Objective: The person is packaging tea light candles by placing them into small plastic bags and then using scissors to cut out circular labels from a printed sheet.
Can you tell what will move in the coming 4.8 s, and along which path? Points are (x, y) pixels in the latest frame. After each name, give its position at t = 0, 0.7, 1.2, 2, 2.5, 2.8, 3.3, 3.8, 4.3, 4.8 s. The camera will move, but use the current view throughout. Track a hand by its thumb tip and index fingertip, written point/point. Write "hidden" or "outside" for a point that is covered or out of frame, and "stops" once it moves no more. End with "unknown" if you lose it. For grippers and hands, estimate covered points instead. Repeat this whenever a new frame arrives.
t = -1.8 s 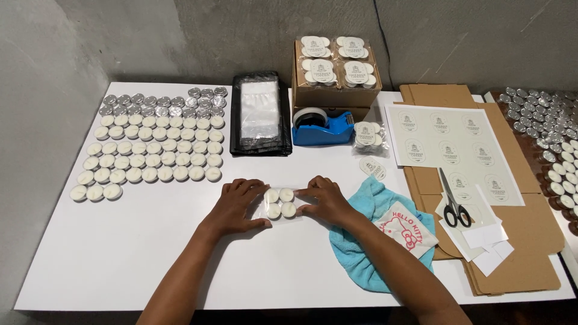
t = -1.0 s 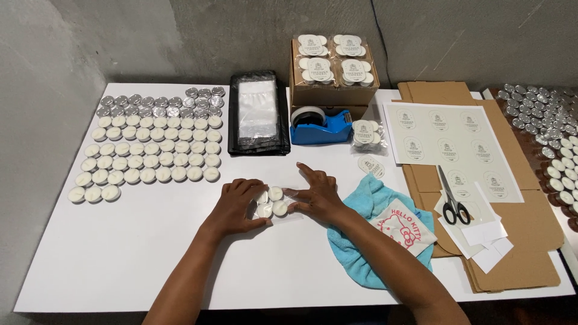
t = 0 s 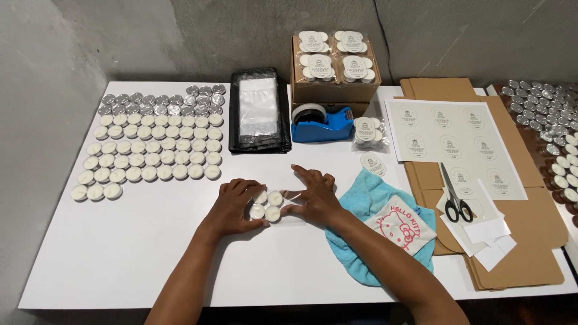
clear plastic bag of four tea lights: (268, 206) (279, 211) (295, 210) (302, 219) (301, 218) (301, 219) (301, 220) (299, 223) stops
oval printed label: (373, 164) (371, 162) (359, 161) (327, 159) (304, 176) (303, 188) (302, 200) (299, 209) (298, 216) (296, 219)
left hand: (270, 225)/(265, 189) (289, 225)/(263, 198) (309, 219)/(277, 206) (284, 189)/(284, 195) (283, 189)/(283, 193) (283, 190)/(283, 195) stops
right hand: (281, 212)/(284, 200) (367, 167)/(388, 167) (365, 163)/(373, 152) (328, 156)/(325, 142) (303, 164)/(305, 160) (305, 176)/(303, 173) (303, 186)/(301, 183) (301, 192)/(300, 190) (303, 199)/(301, 197) (290, 179)/(292, 191)

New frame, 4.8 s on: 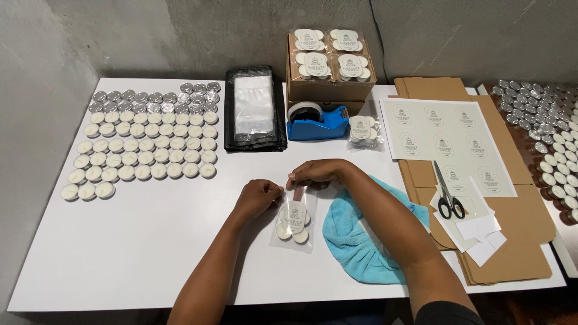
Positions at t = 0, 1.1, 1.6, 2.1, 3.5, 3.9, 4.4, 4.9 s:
clear plastic bag of four tea lights: (294, 222) (291, 220) (291, 221) (297, 186) (302, 192) (302, 194) (297, 200) (298, 198)
oval printed label: (295, 217) (289, 220) (289, 221) hidden (300, 193) hidden hidden hidden
left hand: (282, 191)/(281, 195) (274, 194)/(274, 197) (277, 203)/(276, 205) (278, 178)/(276, 179) (287, 171)/(286, 179) (284, 196)/(281, 201) (281, 217)/(281, 226) (290, 207)/(293, 204)
right hand: (288, 177)/(290, 189) (308, 206)/(308, 208) (310, 203)/(308, 204) (319, 175)/(317, 171) (320, 173)/(319, 172) (322, 192)/(320, 192) (320, 209)/(318, 212) (320, 211)/(320, 215)

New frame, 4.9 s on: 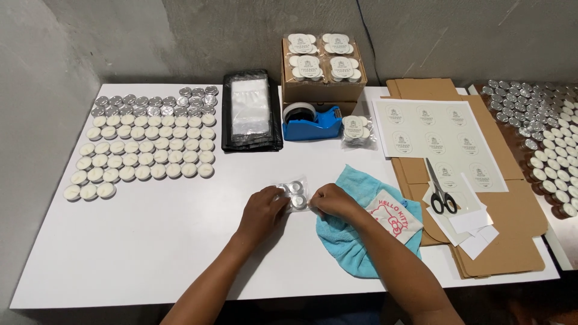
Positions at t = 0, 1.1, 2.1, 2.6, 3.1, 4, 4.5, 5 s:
right hand: (313, 207)/(313, 211) (298, 194)/(292, 188) (342, 110)/(340, 108) (335, 110)/(334, 110) (332, 112)/(332, 112) (345, 112)/(344, 111) (352, 116)/(352, 112) (297, 176)/(296, 173)

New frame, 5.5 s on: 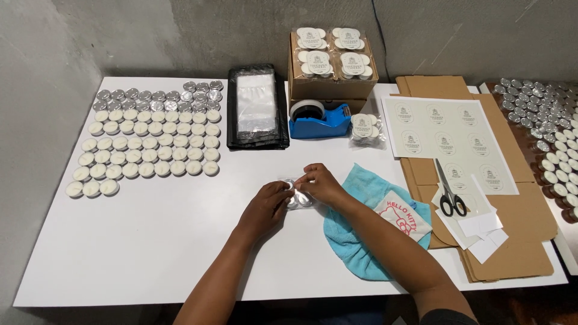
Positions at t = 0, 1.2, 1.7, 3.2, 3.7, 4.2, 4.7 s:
clear plastic bag of four tea lights: (297, 195) (300, 190) (296, 186) (374, 126) (369, 124) stops
oval printed label: hidden hidden (295, 184) (373, 124) (367, 122) stops
left hand: (290, 199)/(294, 193) (287, 193)/(285, 187) (280, 189)/(276, 173) (278, 194)/(277, 181) (277, 194)/(275, 181) (275, 192)/(274, 180) (232, 202)/(230, 193)
right hand: (297, 188)/(297, 184) (317, 193)/(302, 183) (311, 183)/(309, 185) (390, 126)/(387, 128) (382, 121)/(382, 123) (386, 127)/(391, 121) (362, 206)/(366, 184)

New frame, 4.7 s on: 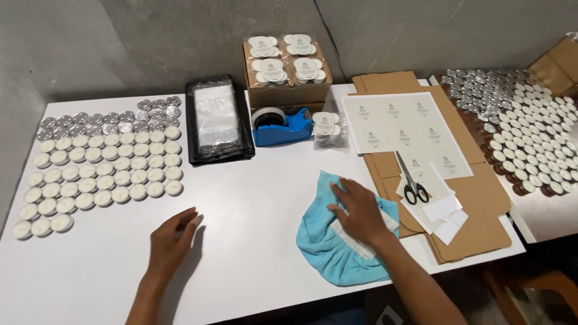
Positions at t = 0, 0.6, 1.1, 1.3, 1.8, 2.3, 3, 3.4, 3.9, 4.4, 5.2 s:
printed label sheet: (404, 135) (404, 135) (402, 137) (402, 136) (414, 116) (444, 57) (256, 162) (250, 181) (244, 183) (236, 179) (225, 168)
black-handled scissors: (410, 182) (410, 182) (410, 182) (410, 182) (410, 182) (410, 182) (410, 182) (410, 182) (404, 182) (406, 172) (305, 239)
left hand: (198, 221)/(196, 211) (180, 241)/(181, 230) (178, 242)/(181, 232) (179, 241)/(181, 232) (180, 242)/(182, 234) (182, 243)/(184, 234) (174, 206)/(186, 189) (196, 211)/(190, 196) (189, 212)/(180, 201) (180, 210)/(172, 200) (173, 208)/(163, 202)
right hand: (330, 206)/(332, 184) (352, 194)/(351, 184) (440, 157)/(476, 166) (439, 163)/(484, 168) (491, 144)/(496, 141) (490, 139)/(507, 141) (338, 175)/(341, 172) (333, 194)/(333, 188) (413, 197)/(419, 183) (407, 191)/(409, 176) (310, 255)/(302, 241)

